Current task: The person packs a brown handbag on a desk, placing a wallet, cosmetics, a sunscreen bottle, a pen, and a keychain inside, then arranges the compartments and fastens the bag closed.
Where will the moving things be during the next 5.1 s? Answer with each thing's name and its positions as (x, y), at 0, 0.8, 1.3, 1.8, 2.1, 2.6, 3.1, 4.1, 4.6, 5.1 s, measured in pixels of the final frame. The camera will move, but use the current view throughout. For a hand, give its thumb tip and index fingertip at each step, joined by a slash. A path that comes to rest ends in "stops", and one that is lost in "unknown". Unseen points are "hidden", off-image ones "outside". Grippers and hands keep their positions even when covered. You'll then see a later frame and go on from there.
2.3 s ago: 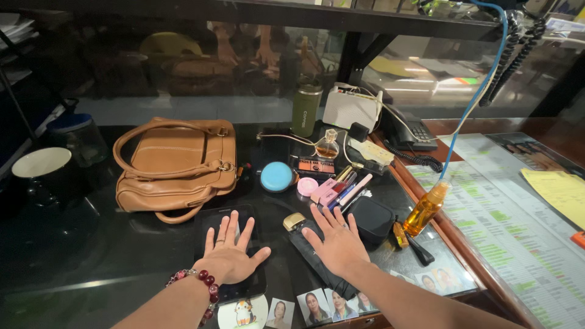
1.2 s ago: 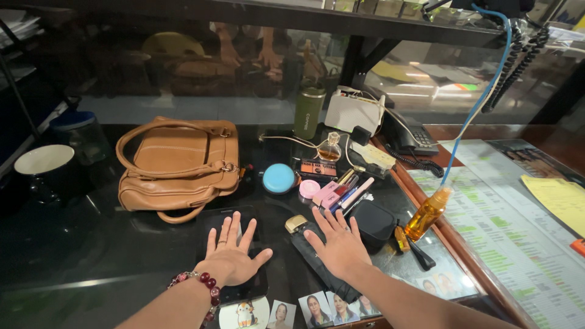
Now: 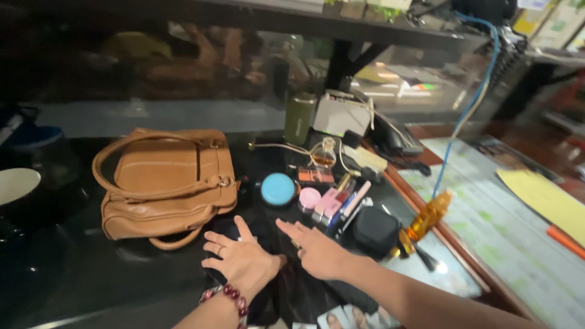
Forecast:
brown leather handbag: (169, 187) (169, 187) (168, 190) (129, 170) (157, 207) (167, 232) (167, 231) (203, 242) (189, 227) (191, 182)
black tablet with white label: (242, 270) (304, 167) (305, 188) (300, 191) (276, 183) (322, 218) (329, 205) (322, 207) stops
left hand: (286, 260)/(233, 216) (274, 136)/(241, 133) (230, 178)/(219, 183) (86, 129)/(64, 123) (144, 159)/(129, 135) (232, 216)/(237, 190) (236, 197)/(227, 201) (229, 194)/(227, 196) (184, 165)/(187, 167) (88, 147)/(76, 149)
right hand: (301, 252)/(278, 220) (314, 185)/(306, 168) (314, 195)/(305, 184) (311, 189)/(300, 186) (293, 185)/(281, 174) (336, 209)/(324, 207) (342, 203)/(337, 203) (265, 194)/(266, 190) (257, 151)/(258, 149) (253, 151)/(245, 107)

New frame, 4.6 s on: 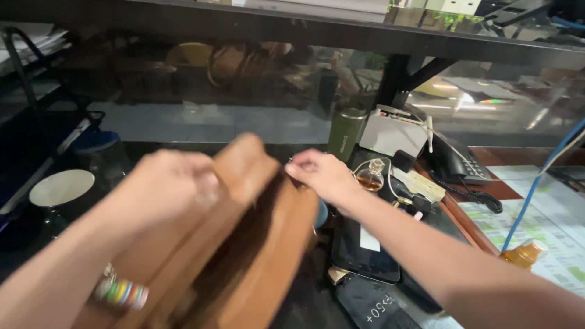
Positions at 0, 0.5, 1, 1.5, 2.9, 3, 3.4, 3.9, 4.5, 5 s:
brown leather handbag: (215, 247) (221, 199) (201, 211) (197, 238) (209, 235) (211, 234) (215, 234) (231, 247) (201, 233) (195, 238)
black tablet with white label: (366, 245) (366, 245) (366, 245) (366, 245) (363, 240) (363, 238) (357, 193) (231, 220) (195, 233) (195, 233)
left hand: (213, 185)/(217, 186) (122, 161)/(112, 160) (237, 237)/(214, 222) (247, 220)/(222, 194) (186, 171)/(192, 171) (195, 163)/(195, 164) (203, 168)/(199, 152) (224, 177)/(218, 183) (151, 161)/(139, 183) (142, 172)/(130, 186)
right hand: (293, 170)/(295, 166) (289, 171)/(284, 122) (238, 145)/(191, 101) (228, 166)/(197, 152) (361, 247)/(400, 210) (363, 241)/(388, 219) (378, 192)/(369, 192) (223, 246)/(229, 244) (323, 168)/(315, 166) (306, 194)/(328, 191)

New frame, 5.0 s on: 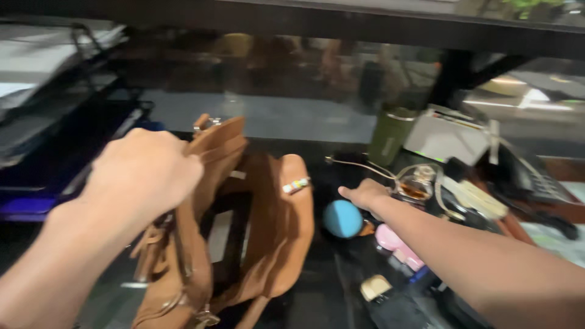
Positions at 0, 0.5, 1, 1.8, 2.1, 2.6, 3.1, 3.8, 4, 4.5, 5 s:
brown leather handbag: (229, 228) (227, 233) (233, 239) (225, 236) (229, 235) (236, 231) (231, 232) (238, 238) (239, 240) (229, 243) (226, 248)
long black wallet: (356, 177) (356, 183) (384, 199) hidden hidden (244, 251) stops
black square zip case: (475, 315) (475, 315) (475, 315) (475, 315) (475, 315) (475, 315) (478, 314) (285, 210) (227, 247) (218, 285) (205, 286)
left hand: (182, 161)/(172, 174) (183, 167)/(175, 176) (218, 172)/(209, 182) (207, 182)/(197, 193) (208, 179)/(201, 189) (200, 164)/(203, 169) (175, 168)/(191, 154) (221, 154)/(235, 144) (218, 160)/(238, 148) (224, 168)/(245, 156) (215, 175)/(234, 162)
right hand: (341, 192)/(365, 190) (354, 177)/(355, 179) (413, 195)/(398, 188) (216, 221)/(205, 218) (207, 225)/(184, 231) (454, 263)/(474, 234) (470, 298)/(476, 269) (305, 201)/(297, 178) (218, 225)/(220, 206) (192, 240)/(178, 252) (198, 253)/(206, 240)

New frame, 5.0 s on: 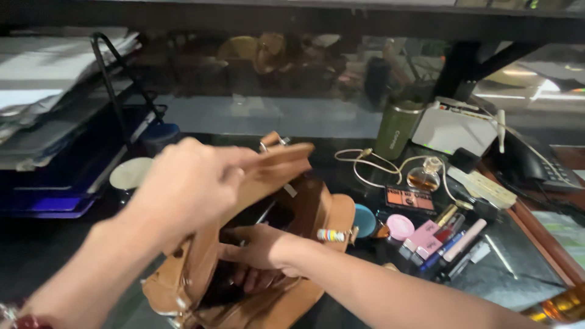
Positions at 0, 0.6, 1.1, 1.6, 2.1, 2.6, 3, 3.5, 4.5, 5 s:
brown leather handbag: (249, 242) (258, 223) (254, 219) (288, 241) (278, 235) (280, 233) (288, 235) (280, 242) (264, 233) (288, 213)
black square zip case: (229, 279) (242, 253) hidden hidden hidden hidden hidden hidden hidden hidden
black folded umbrella with gold handle, marked 50+: hidden (412, 310) (377, 193) (268, 225) (268, 220) (263, 241) (271, 256) (262, 255) (277, 218) (277, 218)
left hand: (237, 171)/(253, 159) (221, 147)/(234, 132) (238, 163)/(226, 162) (255, 180)/(242, 191) (251, 169)/(248, 174) (249, 163)/(239, 165) (265, 175)/(259, 180) (263, 178)/(252, 182) (252, 158)/(228, 161) (219, 179)/(205, 188)
right hand: (219, 249)/(225, 236) (411, 328)/(423, 301) (390, 166)/(369, 185) (282, 187)/(274, 184) (314, 206)/(291, 188) (290, 219)/(253, 213) (297, 257)/(245, 230) (267, 269)/(238, 220) (314, 215)/(322, 180) (303, 155)/(295, 146)

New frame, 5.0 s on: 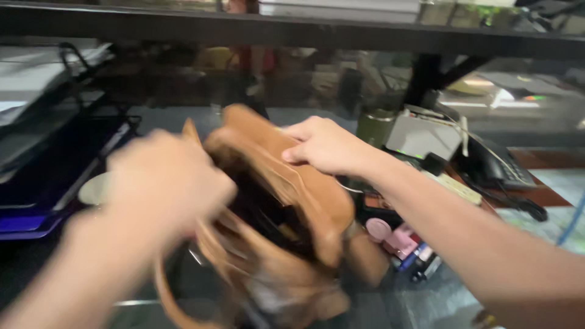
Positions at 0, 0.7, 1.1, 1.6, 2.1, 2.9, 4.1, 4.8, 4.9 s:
brown leather handbag: (270, 215) (250, 236) (239, 209) (249, 212) (243, 211) (230, 216) (235, 211) (238, 215) (238, 215)
round blue case: hidden hidden (342, 220) (342, 220) (329, 216) (265, 167) (279, 190) stops
left hand: (200, 183)/(186, 193) (222, 174)/(208, 166) (220, 136)/(214, 127) (202, 143)/(185, 141) (205, 157)/(195, 147) (250, 212)/(229, 196) (287, 196)/(265, 168) (258, 168)/(251, 182) (241, 156)/(233, 168)
right hand: (283, 158)/(275, 150) (260, 203)/(242, 136) (297, 202)/(272, 192) (359, 172)/(341, 156) (339, 230)/(332, 199) (282, 174)/(254, 165) (295, 189)/(299, 206) (389, 208)/(384, 207) (423, 238)/(390, 226)

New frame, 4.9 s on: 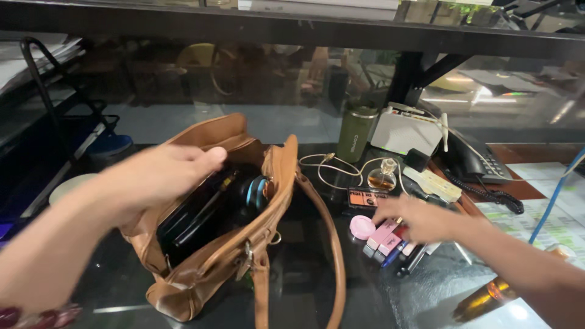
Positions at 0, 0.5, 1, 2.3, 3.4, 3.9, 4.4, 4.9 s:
bunch of pink lip gloss tubes: (384, 240) (378, 242) (387, 239) (252, 168) (247, 210) (253, 216) (267, 200) (233, 157)
left hand: (218, 159)/(212, 171) (170, 174)/(173, 172) (216, 221)/(225, 208) (245, 166)/(250, 151) (254, 224)/(246, 206) (265, 224)/(275, 213) (277, 216)/(273, 186) (240, 141)/(229, 146)
right hand: (406, 236)/(374, 225) (400, 249)/(374, 234) (400, 256)/(382, 231) (249, 160)/(244, 150) (279, 214)/(257, 202) (296, 171)/(315, 157) (294, 184)/(291, 149) (289, 184)/(284, 175)

